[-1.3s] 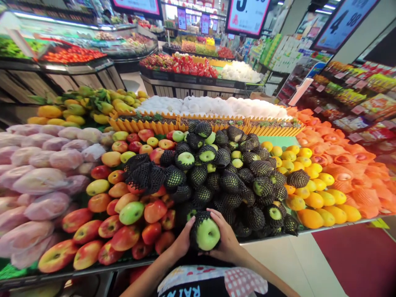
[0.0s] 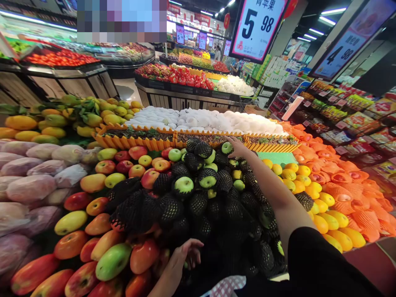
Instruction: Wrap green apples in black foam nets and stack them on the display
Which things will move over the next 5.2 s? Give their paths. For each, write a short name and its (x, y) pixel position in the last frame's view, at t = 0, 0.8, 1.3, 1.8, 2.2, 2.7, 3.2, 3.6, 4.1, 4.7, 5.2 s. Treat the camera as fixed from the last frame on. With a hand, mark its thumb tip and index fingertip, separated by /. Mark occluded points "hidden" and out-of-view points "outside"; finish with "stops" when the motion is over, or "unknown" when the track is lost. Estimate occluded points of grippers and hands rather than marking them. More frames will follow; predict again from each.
black foam net: (225, 153) (233, 153) (233, 153) hidden hidden hidden hidden hidden hidden hidden hidden
yellow-green apple: hidden hidden (236, 171) (251, 158) (246, 157) (229, 259) (232, 290) (211, 286) (211, 294) stops
black foam net: (139, 211) (139, 211) (139, 211) (139, 211) (139, 211) (139, 211) (136, 213) (144, 232) (208, 272) (211, 294) outside
left hand: (185, 243)/(202, 248) (165, 249)/(179, 247) (157, 249)/(170, 247) (163, 243)/(174, 243) (163, 243)/(174, 241) (161, 250)/(163, 243) (144, 231)/(139, 225) (146, 259)/(140, 252) (201, 295)/(200, 286) outside/(212, 284) outside
right hand: (229, 158)/(224, 137) (227, 174)/(229, 170) (235, 170)/(236, 167) (250, 156)/(253, 157) (241, 159)/(249, 156) (230, 254)/(227, 248) (229, 296)/(235, 273) (207, 292)/(214, 266) (218, 280)/(218, 264) outside/(226, 291) outside

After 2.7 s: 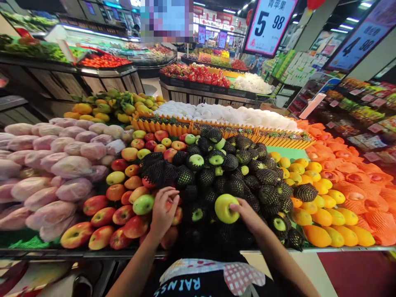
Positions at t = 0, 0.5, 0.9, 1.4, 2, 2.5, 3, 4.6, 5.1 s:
yellow-green apple: (226, 208) (228, 239) (212, 235) (211, 234) (211, 234) (211, 234) (211, 234) (225, 249) (229, 249)
black foam net: (162, 173) (161, 174) (166, 185) (210, 222) (211, 234) (212, 266) (213, 295) (228, 261) (228, 252)
left hand: (178, 196)/(179, 194) (165, 186)/(163, 182) (168, 199)/(163, 196) (204, 233)/(203, 229) (211, 243)/(212, 230) (201, 254)/(204, 245) (208, 295)/(215, 286) (220, 247)/(221, 244) (216, 236)/(216, 233)
right hand: (228, 205)/(227, 206) (225, 242)/(232, 232) (208, 238)/(215, 225) (217, 228)/(219, 220) (216, 240)/(222, 236) (228, 259)/(232, 256) (215, 284)/(218, 256) (231, 227)/(216, 239) (234, 228)/(222, 238)

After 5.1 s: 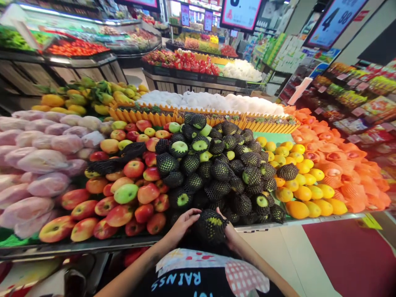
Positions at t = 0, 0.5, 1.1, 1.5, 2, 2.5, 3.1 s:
yellow-green apple: (212, 226) (204, 224) (205, 209) (237, 142) (245, 137) (250, 139) (242, 137)
black foam net: (210, 229) (204, 226) (205, 211) (236, 141) (244, 137) (250, 139) (242, 137)
left hand: (199, 215)/(201, 214) (198, 226)/(203, 214) (201, 225)/(197, 201) (197, 223)/(200, 200) (194, 217)/(200, 199) (197, 212)/(202, 196) (196, 212)/(204, 199)
right hand: (217, 207)/(206, 218) (218, 208)/(210, 207) (205, 213)/(206, 199) (242, 141)/(237, 144) (248, 135)/(253, 135) (251, 147)/(252, 136) (207, 151)/(193, 136)

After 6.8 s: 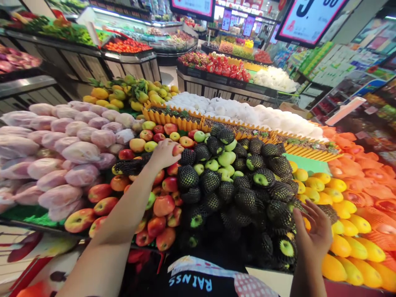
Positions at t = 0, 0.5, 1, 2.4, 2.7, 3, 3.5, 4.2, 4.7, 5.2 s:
black foam net: (148, 158) (221, 199) (242, 276) hidden (342, 269) (328, 266) (333, 289) (300, 271) (302, 263) (291, 255)
green apple: hidden hidden hidden (238, 166) (246, 164) (263, 173) (275, 207) (294, 260) (296, 259) (294, 255)
left hand: (180, 157)/(178, 147) (217, 188)/(215, 184) (249, 260)/(237, 248) (245, 164)/(243, 160) (254, 162)/(249, 158) (264, 176)/(255, 166) unknown
right hand: (293, 210)/(308, 202) (259, 247)/(257, 235) (251, 276)/(252, 267) unknown

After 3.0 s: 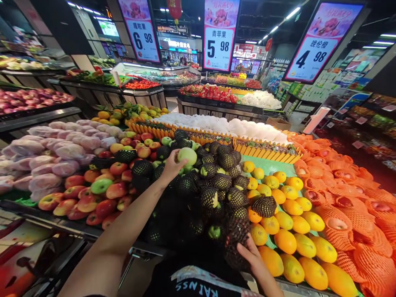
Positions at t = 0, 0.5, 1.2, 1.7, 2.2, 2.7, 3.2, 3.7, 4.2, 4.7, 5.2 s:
black foam net: (236, 239) (210, 244) (201, 238) (204, 230) (196, 223) (214, 222) (217, 225) (216, 228) (207, 227) (203, 145) (208, 148)
green apple: (187, 158) (192, 184) (202, 230) (204, 229) (201, 225) (218, 225) (222, 228) (220, 232) (208, 223) (203, 144) (205, 148)
green apple in black net: (264, 206) (264, 206) (264, 206) (264, 206) (264, 206) (264, 206) (264, 206) (264, 206) (264, 206) (260, 204) (255, 189)
right hand: (237, 245)/(233, 230) (207, 246)/(205, 247) (205, 225)/(204, 223) (208, 207)/(211, 218) (214, 224)/(208, 205) (213, 237)/(222, 216) (223, 233)/(220, 215) (225, 230)/(221, 218) (216, 227)/(213, 217) (255, 208)/(265, 195) (249, 190)/(260, 182)

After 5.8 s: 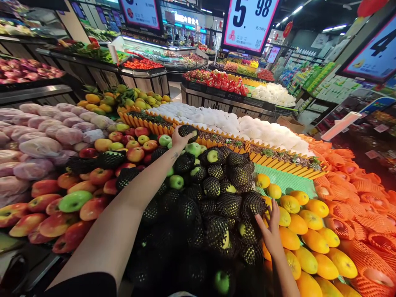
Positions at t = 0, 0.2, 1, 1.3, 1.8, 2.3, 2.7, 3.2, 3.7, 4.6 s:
green apple in black net: (187, 132) (217, 154) (229, 182) stops
green apple in black net: (159, 154) (159, 154) (164, 153) (166, 144) (214, 207) (208, 204) stops
green apple in black net: (184, 163) (184, 163) (184, 163) (184, 163) (184, 163) (188, 161) (191, 164) (238, 227) (241, 229) (241, 229)
green apple: hidden hidden hidden hidden hidden hidden hidden (191, 171) (190, 170) (172, 206)
left hand: (194, 134)/(184, 127) (221, 160)/(216, 145) (170, 160)/(159, 150) (174, 153)/(161, 139) (214, 221)/(219, 196) (186, 174)/(187, 159) (194, 175)/(190, 154) (246, 253)/(246, 216) (193, 177)/(195, 167) (184, 210)/(173, 189)

